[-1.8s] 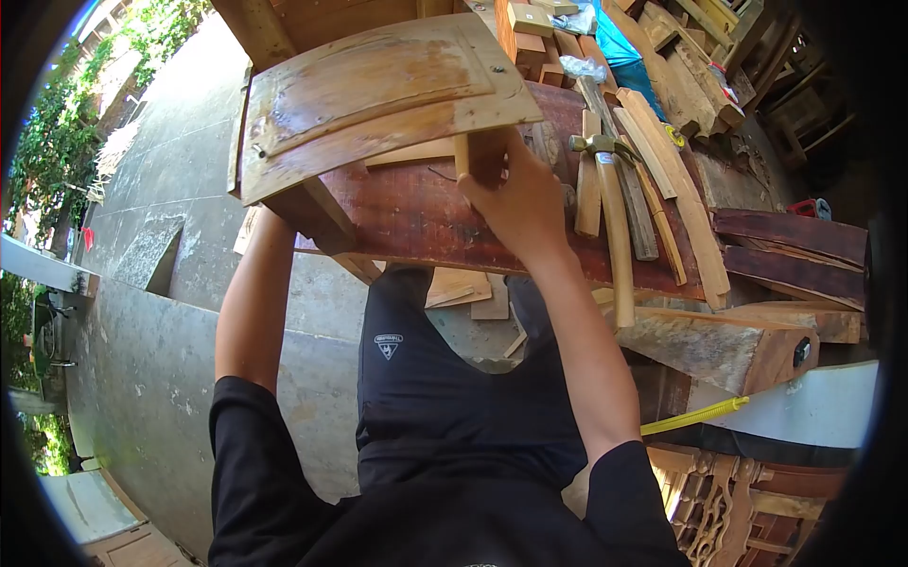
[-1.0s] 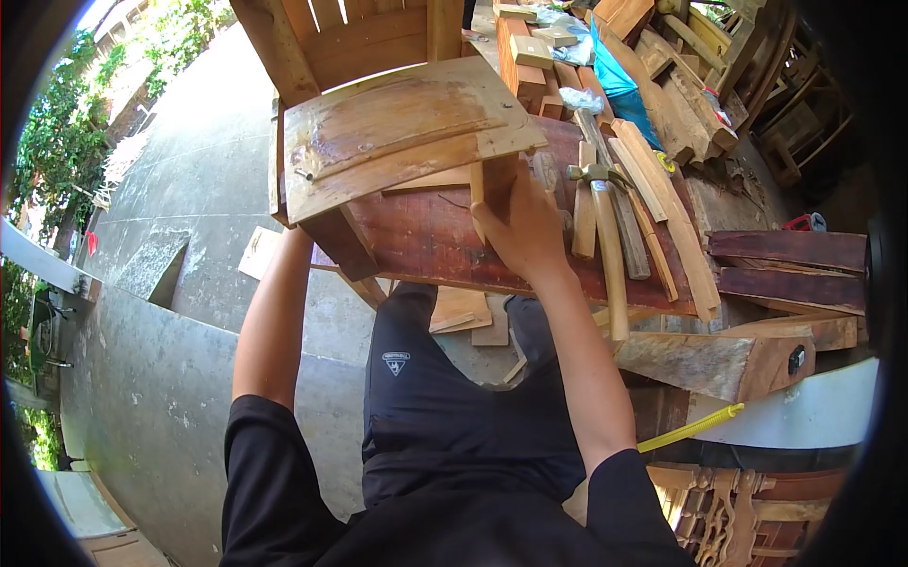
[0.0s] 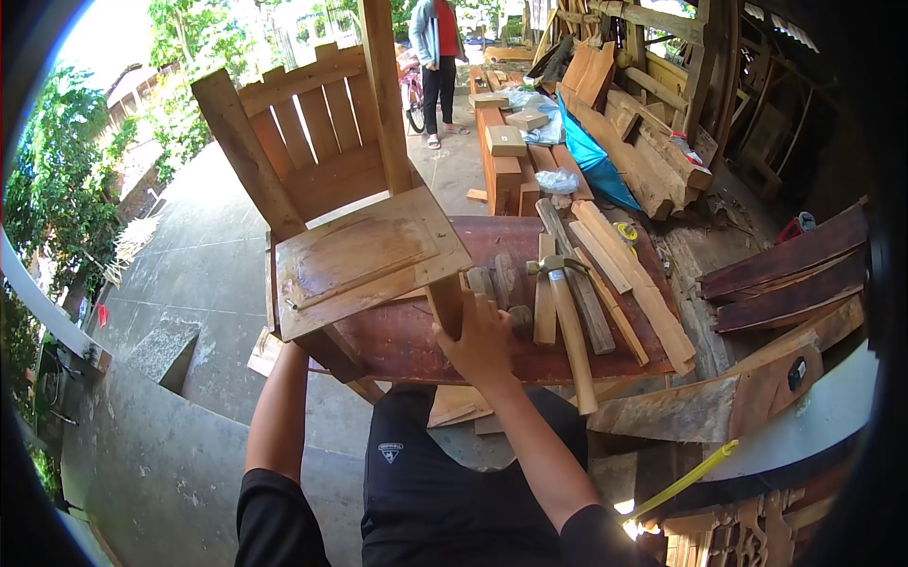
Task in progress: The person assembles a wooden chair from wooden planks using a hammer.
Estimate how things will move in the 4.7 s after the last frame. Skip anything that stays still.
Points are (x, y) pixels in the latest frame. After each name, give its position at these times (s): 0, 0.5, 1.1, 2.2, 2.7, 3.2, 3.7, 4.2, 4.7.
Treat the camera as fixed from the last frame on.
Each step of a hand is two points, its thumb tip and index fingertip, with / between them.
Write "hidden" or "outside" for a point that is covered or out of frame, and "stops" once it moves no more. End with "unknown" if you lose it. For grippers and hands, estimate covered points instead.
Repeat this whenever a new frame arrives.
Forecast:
small wooden chair: (355, 234) (355, 234) (360, 235) hidden (356, 233) (361, 238) (353, 242) (323, 251) (301, 265)
claw hammer with wooden handle: (567, 319) (567, 319) (567, 319) (569, 317) (568, 317) (576, 280) (545, 300) (467, 299) (467, 293)
right hand: (440, 326)/(462, 296) (436, 322)/(459, 307) (438, 323)/(457, 308) (566, 320)/(585, 303) (563, 325)/(582, 312) (572, 300)/(589, 282) (536, 320)/(548, 300) (456, 336)/(468, 290) (451, 334)/(461, 284)

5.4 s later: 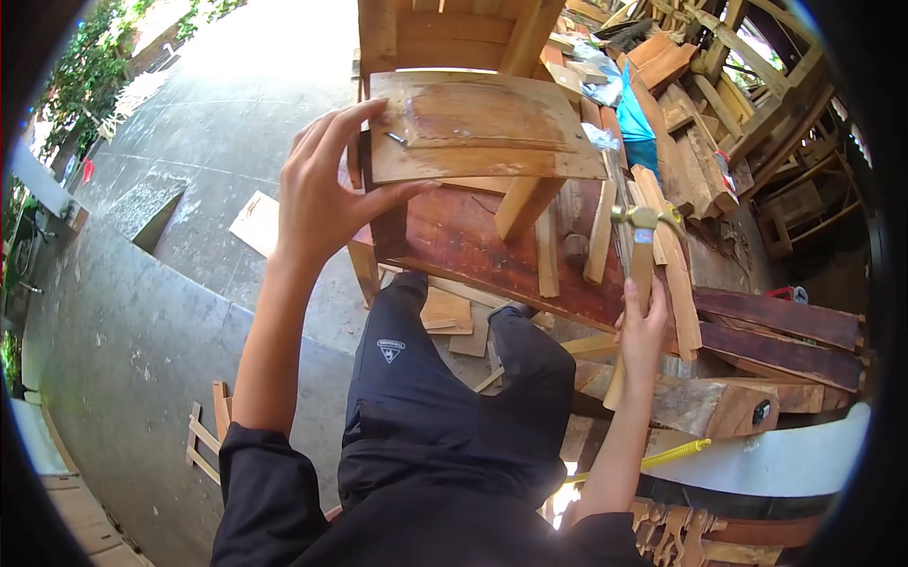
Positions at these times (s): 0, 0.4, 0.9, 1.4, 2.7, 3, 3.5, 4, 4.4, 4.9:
small wooden chair: (465, 102) (449, 98) (523, 80) (524, 84) (511, 92) (501, 96) (501, 98) (516, 97) stops
claw hammer with wooden handle: (641, 281) (619, 282) (617, 290) stops
left hand: (425, 187)/(384, 104) (436, 189)/(316, 112) (427, 191)/(347, 100) (402, 175)/(388, 117) (386, 188)/(367, 115) (389, 190)/(369, 119) (393, 198)/(374, 124) (389, 190)/(374, 122) (412, 179)/(387, 118) (409, 182)/(383, 120)
right hand: (628, 279)/(635, 275) (610, 281)/(627, 272) (471, 211)/(504, 122) (405, 183)/(415, 114) (401, 181)/(415, 121) (390, 187)/(409, 124) (399, 194)/(417, 131) (407, 190)/(422, 130) (425, 177)/(429, 129) (430, 175)/(425, 128)

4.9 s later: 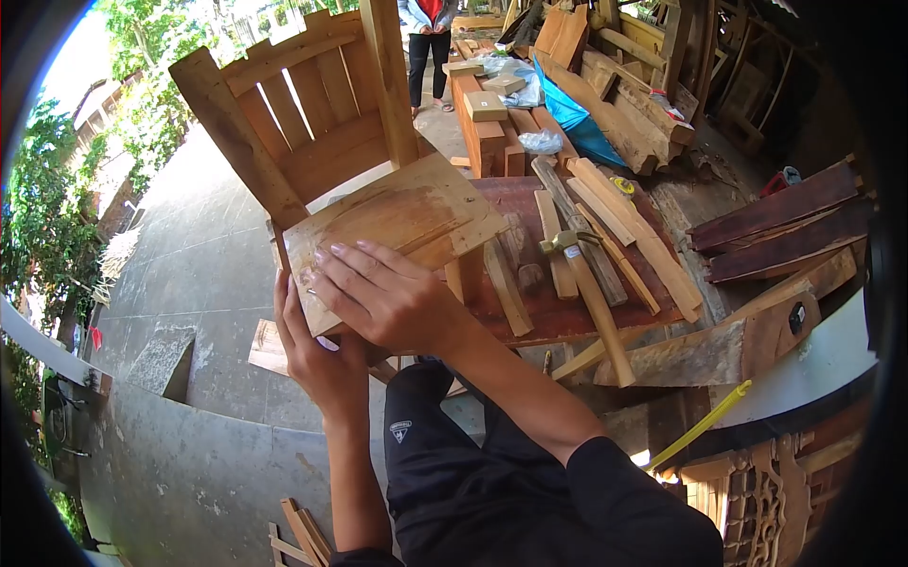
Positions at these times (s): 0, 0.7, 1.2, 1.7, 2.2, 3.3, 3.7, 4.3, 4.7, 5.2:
small wooden chair: (372, 213) (375, 206) (384, 212) (388, 208) (353, 236) (365, 220) stops
claw hammer with wooden handle: (590, 293) (590, 293) (588, 289) (591, 274) (484, 375) (439, 373) (437, 374) stops
left hand: (336, 311)/(294, 276) (339, 310)/(295, 273) (343, 307)/(300, 276) (347, 309)/(302, 274) (341, 332)/(278, 290) (344, 321)/(287, 276) (289, 314)/(283, 275) stops
right hand: (342, 304)/(320, 273) (552, 278)/(565, 244) (595, 328)/(612, 308) (593, 330)/(588, 311) (508, 456)/(495, 421) (452, 434)/(448, 402) (446, 432)/(440, 401) (450, 437)/(444, 412) stops

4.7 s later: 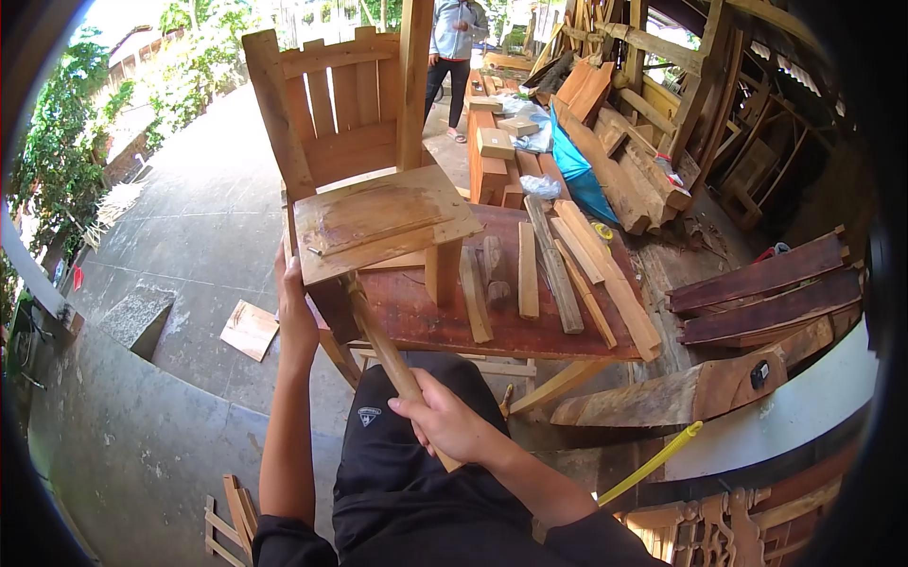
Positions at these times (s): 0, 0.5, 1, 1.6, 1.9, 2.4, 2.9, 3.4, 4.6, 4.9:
claw hammer with wooden handle: (392, 359) (392, 359) (392, 357) (389, 350) (389, 354) (387, 349) (388, 348) (386, 350) (386, 356) (376, 346)
right hand: (391, 401)/(392, 382) (395, 404)/(395, 387) (392, 399)/(393, 381) (388, 388)/(390, 367) (389, 396)/(390, 377) (389, 391)/(388, 365) (388, 390)/(388, 363) (387, 392)/(387, 364) (387, 395)/(387, 379) (385, 381)/(386, 369)

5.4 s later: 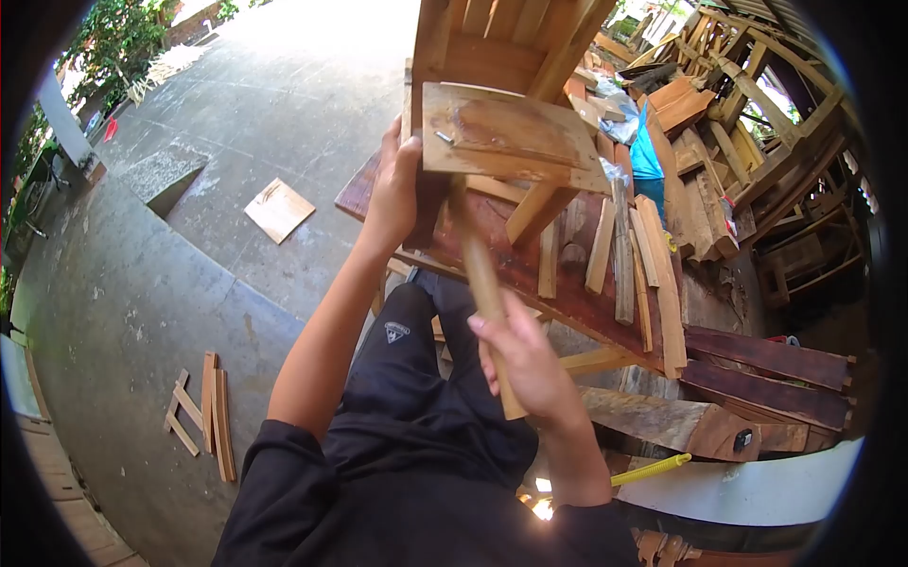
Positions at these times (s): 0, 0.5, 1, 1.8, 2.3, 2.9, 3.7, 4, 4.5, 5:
small wooden chair: (497, 116) (501, 124) (548, 144) (516, 138) (516, 135) (520, 134) (503, 133) (505, 131) (522, 100) (494, 87)
claw hammer with wooden handle: (480, 272) (480, 296) (606, 343) (762, 228) (726, 221) (678, 214) (622, 289) (603, 308) (593, 316) (584, 310)
left hand: (407, 138)/(412, 120) (411, 139)/(412, 125) (508, 130)/(491, 95) (518, 141)/(547, 123) (524, 139)/(548, 120) (543, 153)/(541, 111) (405, 204)/(374, 161) (449, 208)/(432, 185) (469, 157)/(455, 146) (456, 94)/(446, 108)
right hand: (474, 318)/(469, 304) (483, 336)/(472, 330) (574, 405)/(597, 376) (734, 262)/(765, 232) (711, 250)/(741, 209) (683, 272)/(703, 224) (604, 324)/(607, 312) (587, 343)/(590, 332) (578, 352)/(583, 339) (570, 347)/(574, 335)

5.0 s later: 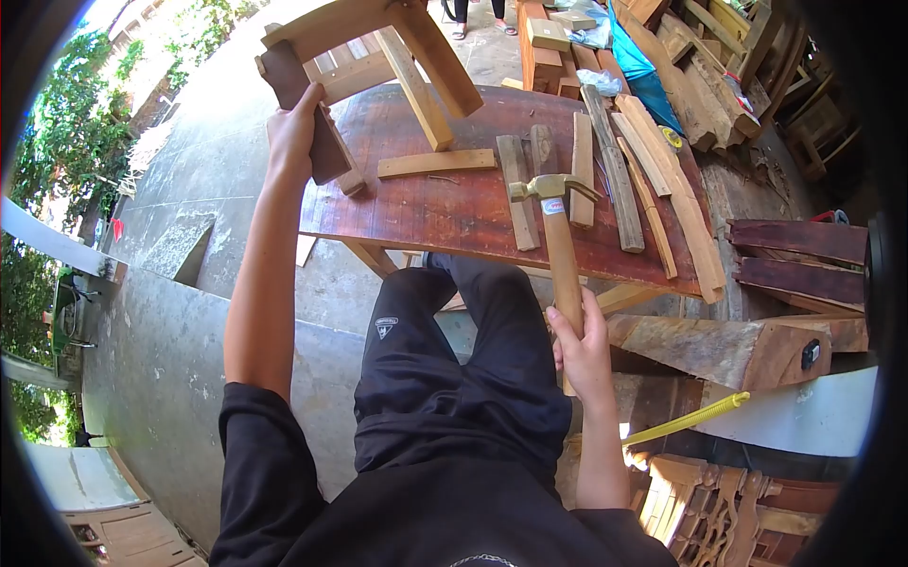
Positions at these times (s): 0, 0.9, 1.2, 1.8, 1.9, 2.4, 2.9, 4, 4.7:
small wooden chair: (362, 60) (345, 86) (342, 83) (353, 76) (352, 76) (348, 76) (337, 75) (349, 64) (350, 61)
claw hammer with wooden handle: (562, 257) (524, 269) (515, 268) (506, 270) (505, 270) (510, 254) (502, 258) (503, 263) (503, 266)
left hand: (324, 89)/(326, 106) (298, 96)/(306, 109) (293, 92)/(303, 103) (307, 75)/(314, 88) (306, 77)/(312, 91) (265, 110)/(317, 117) (268, 129)/(315, 123) (441, 64)/(438, 75) (421, 46)/(438, 65)
right hand: (552, 308)/(561, 289) (519, 319)/(532, 295) (510, 321)/(524, 298) (502, 318)/(516, 297) (502, 319)/(515, 299) (505, 304)/(518, 284) (498, 310)/(507, 291) (499, 306)/(505, 289) (495, 310)/(499, 299)

